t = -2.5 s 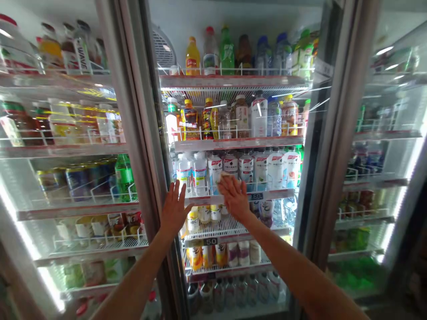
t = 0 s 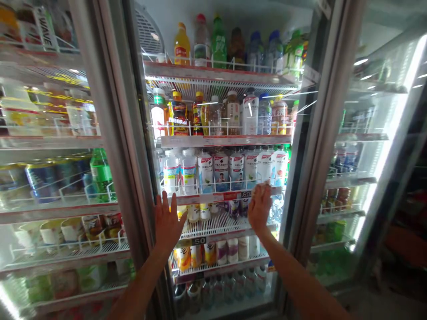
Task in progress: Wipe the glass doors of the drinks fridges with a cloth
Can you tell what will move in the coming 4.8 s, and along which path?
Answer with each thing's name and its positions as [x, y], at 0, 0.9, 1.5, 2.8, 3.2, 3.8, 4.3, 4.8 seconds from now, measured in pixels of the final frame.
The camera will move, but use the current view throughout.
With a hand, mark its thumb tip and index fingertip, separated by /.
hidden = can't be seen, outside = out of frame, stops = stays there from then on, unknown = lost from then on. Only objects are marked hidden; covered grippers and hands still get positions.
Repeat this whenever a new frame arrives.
small pale wiping cloth: [263, 191] [266, 191] [277, 196] [249, 204] [254, 185] [253, 156] [224, 145] [215, 142]
left hand: [185, 210]/[173, 193] [182, 217]/[177, 201] [183, 218]/[176, 201] [179, 232]/[174, 214] [182, 228]/[176, 211] [195, 190]/[187, 172] [185, 192]/[184, 176] [181, 190]/[181, 174]
right hand: [253, 199]/[257, 186] [259, 199]/[260, 186] [266, 200]/[271, 187] [242, 213]/[243, 200] [244, 194]/[246, 179] [242, 167]/[245, 154] [217, 159]/[214, 145] [216, 150]/[214, 132]

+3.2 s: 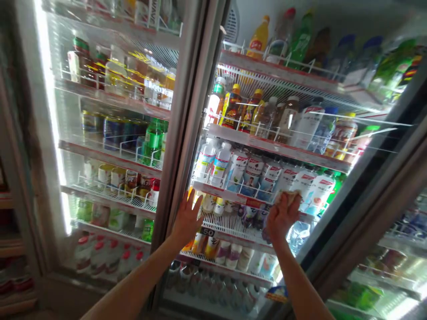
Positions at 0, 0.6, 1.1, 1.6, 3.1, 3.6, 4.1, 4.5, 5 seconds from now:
small pale wiping cloth: [288, 201] [300, 171] [273, 149] [265, 143] [268, 136] [253, 147] [240, 97] [294, 98] [286, 64]
left hand: [201, 213]/[202, 195] [224, 182]/[224, 163] [215, 181]/[220, 166] [214, 178]/[220, 163] [269, 149]/[263, 149] [259, 156]/[261, 141] [252, 99]/[246, 82] [304, 111]/[310, 96] [305, 75]/[309, 57]
right hand: [272, 205]/[282, 192] [281, 178]/[290, 165] [260, 161]/[263, 146] [261, 151]/[268, 133] unknown

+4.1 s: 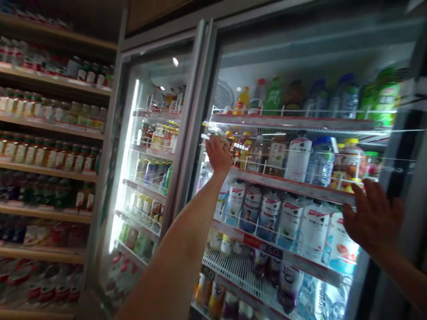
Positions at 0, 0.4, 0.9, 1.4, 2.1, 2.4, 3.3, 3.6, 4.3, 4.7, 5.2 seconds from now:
small pale wiping cloth: [219, 144] [259, 140] [245, 119] [242, 126] [227, 135] [278, 148] [263, 151] [218, 141] [238, 140] [252, 139] [229, 145]
left hand: [228, 144]/[222, 133] [270, 149]/[274, 136] [263, 123]/[264, 111] [254, 132]/[256, 119] [238, 141]/[238, 130] [280, 158]/[288, 149] [266, 160]/[271, 151] [227, 141]/[226, 129] unknown
right hand: [348, 201]/[355, 180] [345, 196]/[357, 174] [353, 187]/[374, 167] [353, 174]/[365, 158] [347, 174]/[357, 155] [348, 172]/[358, 154] [349, 175]/[357, 159] [348, 175]/[356, 159] [350, 177]/[365, 157] stops

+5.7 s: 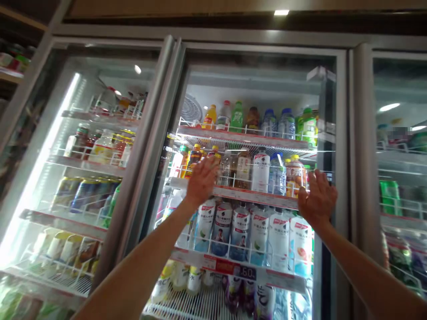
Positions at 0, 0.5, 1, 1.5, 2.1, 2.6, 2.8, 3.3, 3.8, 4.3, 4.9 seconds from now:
small pale wiping cloth: [209, 166] [240, 164] [288, 165] [297, 161] [275, 176] [248, 175] [228, 174] [219, 188] [234, 202] [231, 209] [179, 203]
left hand: [214, 176]/[220, 166] [242, 174]/[247, 165] [296, 174]/[301, 167] [295, 160]/[301, 152] [272, 178]/[279, 172] [247, 184]/[252, 176] [232, 185]/[237, 176] [224, 197]/[230, 188] [234, 210]/[241, 202] [230, 217]/[238, 210] [190, 215]/[196, 202]
right hand: [300, 186]/[308, 172] [300, 187]/[308, 172] [305, 188]/[316, 172] [307, 187]/[318, 171] [304, 188]/[313, 172] [304, 188]/[310, 173] [304, 188]/[310, 174] [306, 189]/[311, 173] [295, 194]/[305, 179] [294, 197]/[305, 181] [293, 199]/[304, 182]

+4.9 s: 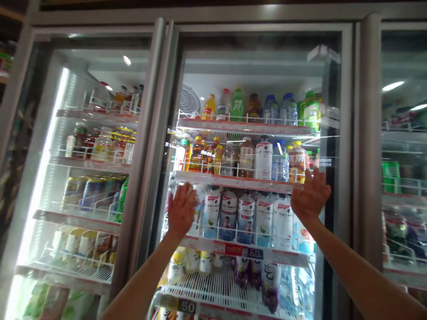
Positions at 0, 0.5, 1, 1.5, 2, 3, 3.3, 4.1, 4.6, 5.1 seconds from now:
small pale wiping cloth: [187, 195] [195, 189] [193, 197] [191, 176] [202, 164] [218, 157] [250, 169] [244, 166] [255, 166] [247, 161]
left hand: [198, 205]/[203, 193] [206, 199]/[211, 186] [202, 208]/[208, 196] [205, 184]/[206, 171] [215, 174]/[217, 163] [226, 168]/[229, 158] [251, 176]/[254, 168] [246, 173]/[253, 164] [252, 173]/[257, 164] [251, 173]/[255, 165]

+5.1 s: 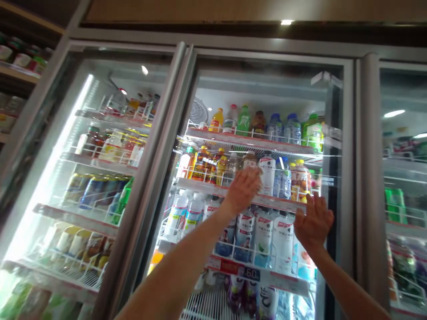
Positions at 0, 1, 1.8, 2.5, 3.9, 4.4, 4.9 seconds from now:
small pale wiping cloth: [250, 175] [194, 225] [187, 223] [212, 212] [202, 169] [206, 163] [198, 144]
left hand: [253, 188]/[258, 179] [199, 236]/[204, 223] [193, 234]/[200, 222] [213, 220]/[218, 209] [209, 176]/[211, 165] [213, 169]/[213, 159] [208, 150]/[208, 141]
right hand: [299, 209]/[308, 193] [247, 241]/[250, 223] [250, 242]/[251, 224] stops

